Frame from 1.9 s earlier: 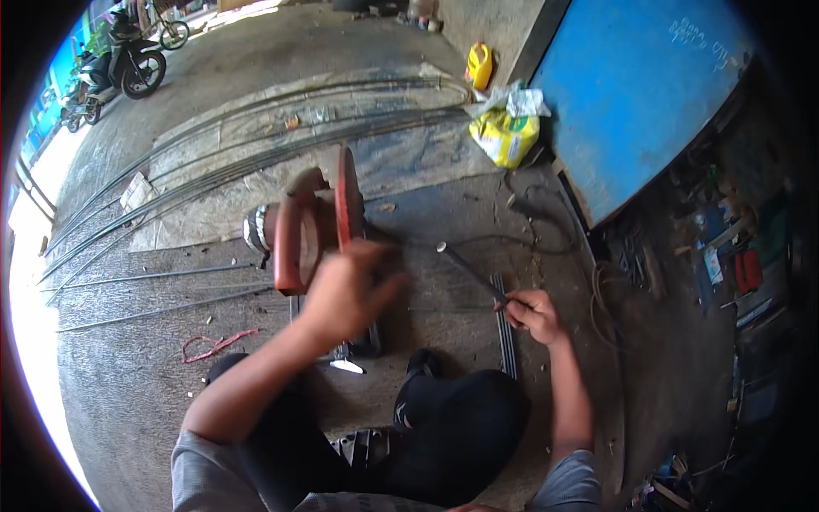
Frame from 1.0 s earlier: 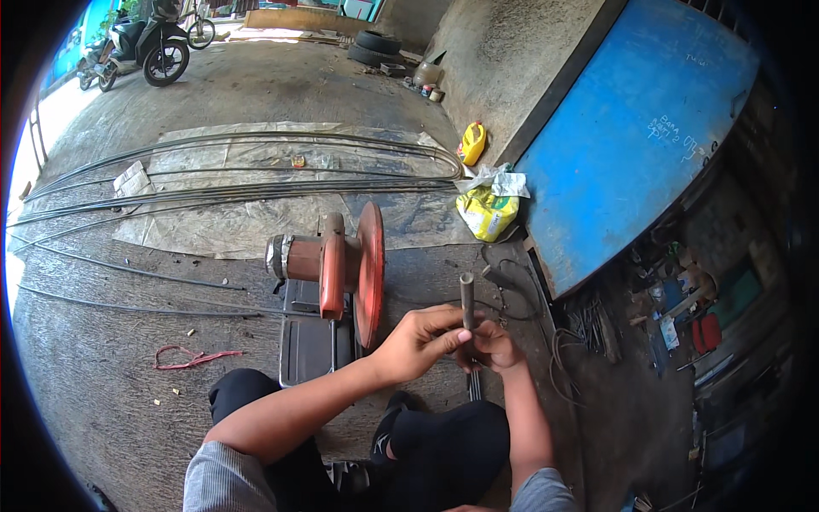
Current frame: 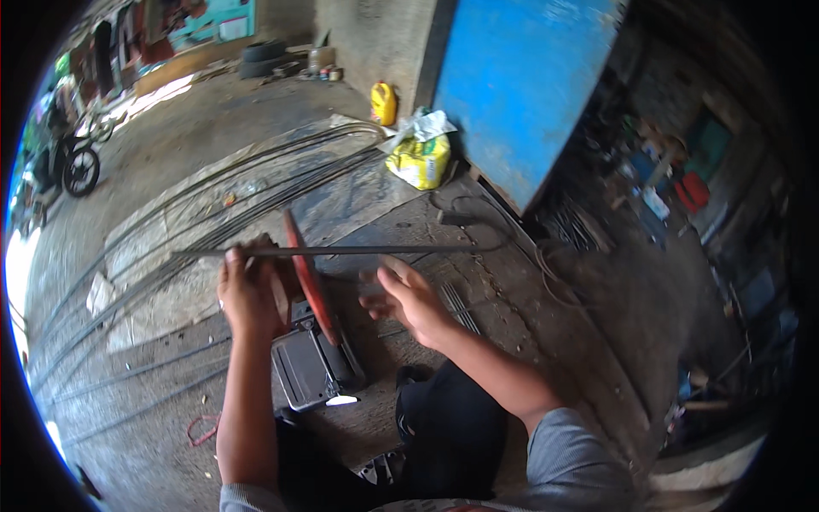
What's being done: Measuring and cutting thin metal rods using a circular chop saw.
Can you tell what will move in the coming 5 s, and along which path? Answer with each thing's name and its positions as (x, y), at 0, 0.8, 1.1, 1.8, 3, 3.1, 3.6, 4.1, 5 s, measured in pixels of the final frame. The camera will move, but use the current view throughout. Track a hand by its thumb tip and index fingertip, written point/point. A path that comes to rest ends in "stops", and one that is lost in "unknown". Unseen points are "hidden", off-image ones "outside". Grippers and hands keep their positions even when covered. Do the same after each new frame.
silver metal rod: (320, 251) (346, 256) (342, 259) (315, 247) (509, 356) (508, 358) (501, 331) (491, 334) (492, 335)
left hand: (233, 251)/(247, 244) (205, 259)/(215, 254) (205, 258)/(217, 256) (264, 256)/(272, 250) (490, 334)/(485, 338) (487, 339)/(482, 342) (479, 334)/(481, 331) (467, 332)/(471, 333) (467, 330)/(470, 330)
right hand: (377, 276)/(367, 272) (400, 261)/(393, 257) (401, 261)/(391, 260) (478, 233)/(463, 234) (522, 417)/(514, 413) (524, 416)/(515, 414) (509, 375)/(504, 374) (495, 370)/(494, 367) (496, 367)/(495, 363)

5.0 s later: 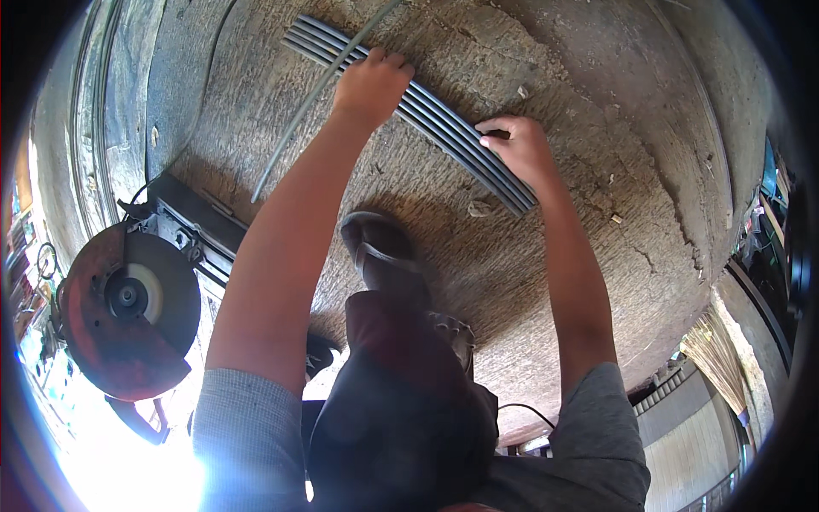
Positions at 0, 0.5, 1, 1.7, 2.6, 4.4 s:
silver metal rod: (435, 99) (428, 96) (240, 240) stops
dull green-grey metal rod: (320, 84) (320, 84) (306, 80) (219, 271) (148, 414) (295, 171)
metal vise screw handle: (279, 314) (279, 314) (279, 314) (279, 314) (308, 259) (293, 286)
left hand: (391, 80)/(399, 74) (388, 80)/(395, 74) (309, 109)/(295, 98) (299, 271)/(292, 265) (310, 258)/(312, 253) (290, 280)/(293, 275)
right hand: (486, 140)/(482, 128) (484, 138)/(480, 126) (455, 137)/(458, 124) (320, 122)/(319, 112) (150, 367)/(153, 361) (294, 285)/(297, 278)

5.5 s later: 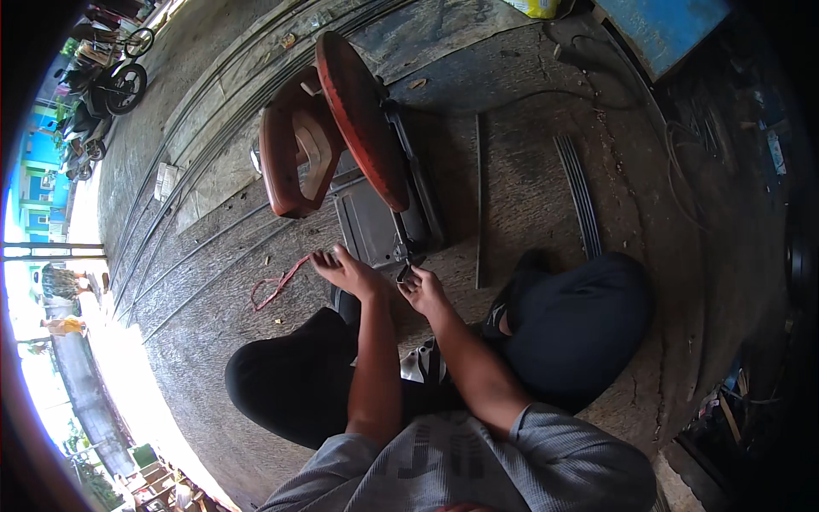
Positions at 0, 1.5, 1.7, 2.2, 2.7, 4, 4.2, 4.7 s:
red circular chop saw: (330, 131) (319, 94) (314, 99) stops
left hand: (339, 249)/(316, 250) (226, 61)/(251, 59) (219, 64)/(248, 58) (215, 70)/(241, 67) (219, 69)/(245, 65) (292, 231)/(286, 214) (292, 221)/(294, 216) (313, 212)/(306, 196)
right hand: (416, 264)/(419, 265) (428, 258)/(412, 260) (414, 261)/(400, 259) (396, 294)/(394, 288) (396, 291)/(396, 293) (460, 276)/(453, 278) (462, 276)/(457, 278) (473, 270)/(471, 273)

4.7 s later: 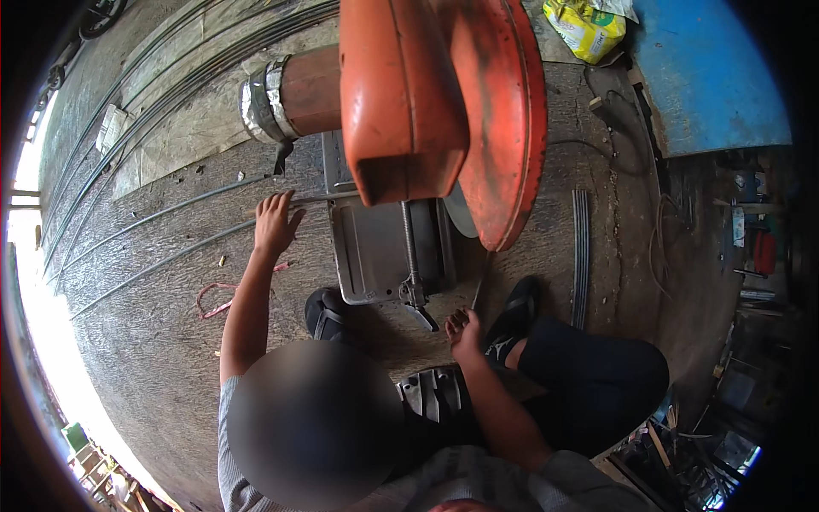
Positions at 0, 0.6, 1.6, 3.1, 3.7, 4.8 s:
dull green-grey metal rod: (484, 275) (484, 275) (484, 275) (497, 227) (512, 227) (504, 220)
grey metal rod with yellow mark: (326, 197) (407, 179) (421, 182) (507, 180) (522, 174) (589, 205)
left hand: (296, 214)/(290, 192) (299, 207)/(296, 202) (317, 193)/(318, 200) (479, 267)/(471, 261) (500, 254)/(488, 250) (481, 244)/(475, 243)
right hand: (467, 308)/(462, 310) (460, 311)/(457, 311) (472, 286)/(472, 285) (512, 175)/(511, 179) (523, 169)/(521, 173) (623, 180)/(618, 184)

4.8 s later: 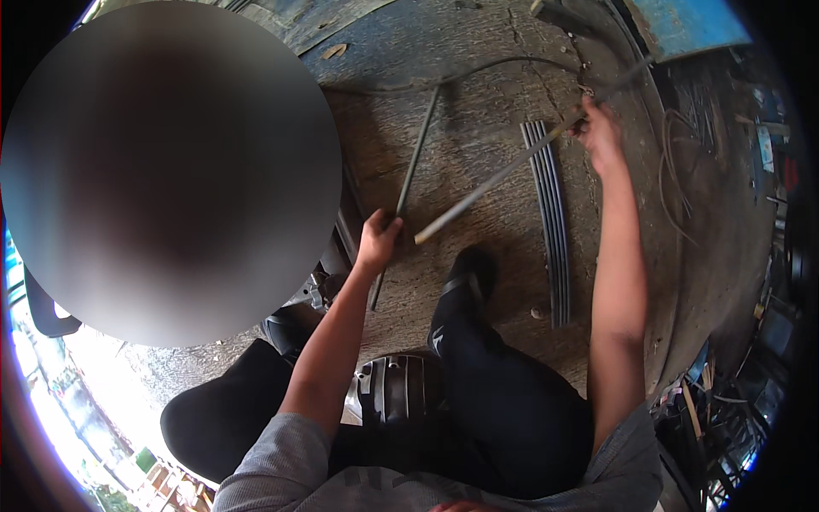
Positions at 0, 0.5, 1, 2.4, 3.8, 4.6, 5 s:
dull green-grey metal rod: (404, 192) (430, 187) (431, 185) (430, 183) (446, 177) (503, 177) (485, 138)
grey metal rod with yellow mark: (544, 141) (440, 206) (434, 201) (432, 200) (444, 202) (479, 190) (461, 145)
left hand: (402, 220)/(400, 218) (423, 216)/(417, 212) (421, 222)/(415, 211) (420, 225)/(417, 211) (439, 245)/(425, 231) (475, 197)/(479, 171) (430, 159)/(437, 137)
right hand: (582, 99)/(579, 105) (437, 182)/(445, 189) (436, 184)/(449, 185) (436, 185)/(446, 184) (437, 182)/(451, 177) (540, 155)/(537, 152) (518, 127)/(518, 126)

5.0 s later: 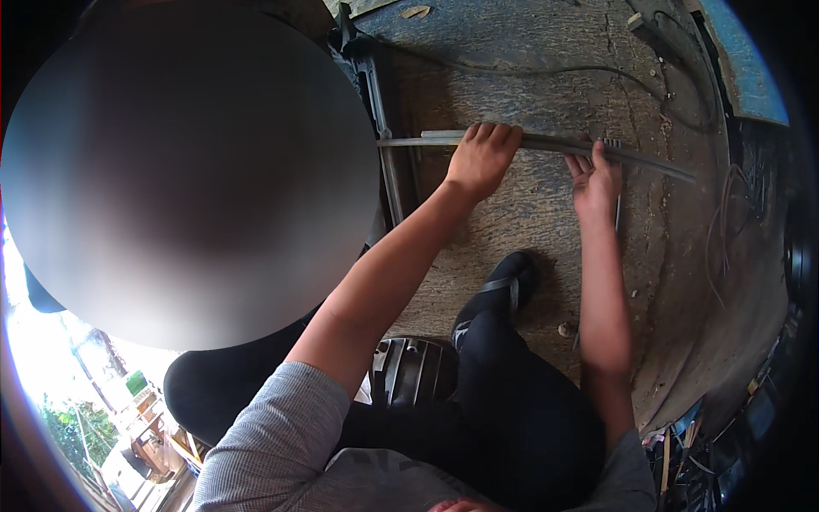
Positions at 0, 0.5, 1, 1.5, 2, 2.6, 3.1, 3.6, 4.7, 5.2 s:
dull green-grey metal rod: (563, 143) (552, 132) (522, 122) (523, 121) (522, 127) (523, 131) (509, 116) stops
grey metal rod with yellow mark: (540, 145) (532, 137) (503, 129) (503, 127) (503, 133) (503, 138) (490, 124) stops
red circular chop saw: (192, 144) (192, 144) (192, 144) (192, 144) (192, 144) (192, 144) (192, 144) (192, 144) (233, 236) (265, 157)
left hand: (505, 152)/(518, 131) (494, 143)/(511, 124) (466, 138)/(483, 116) (465, 135)/(482, 117) (463, 138)/(480, 118) (379, 286)/(350, 277) (373, 289)/(370, 288) (320, 288)/(304, 272) (166, 351)/(165, 330) (232, 365)/(236, 348)
right hand: (600, 143)/(599, 141) (590, 133)/(589, 130) (564, 120)/(560, 119) (560, 116)/(554, 117) (560, 124)/(556, 124) (558, 127)/(554, 127) (545, 110)/(542, 108) (539, 109)/(536, 109) (536, 111)/(534, 112) (534, 109)/(530, 114)

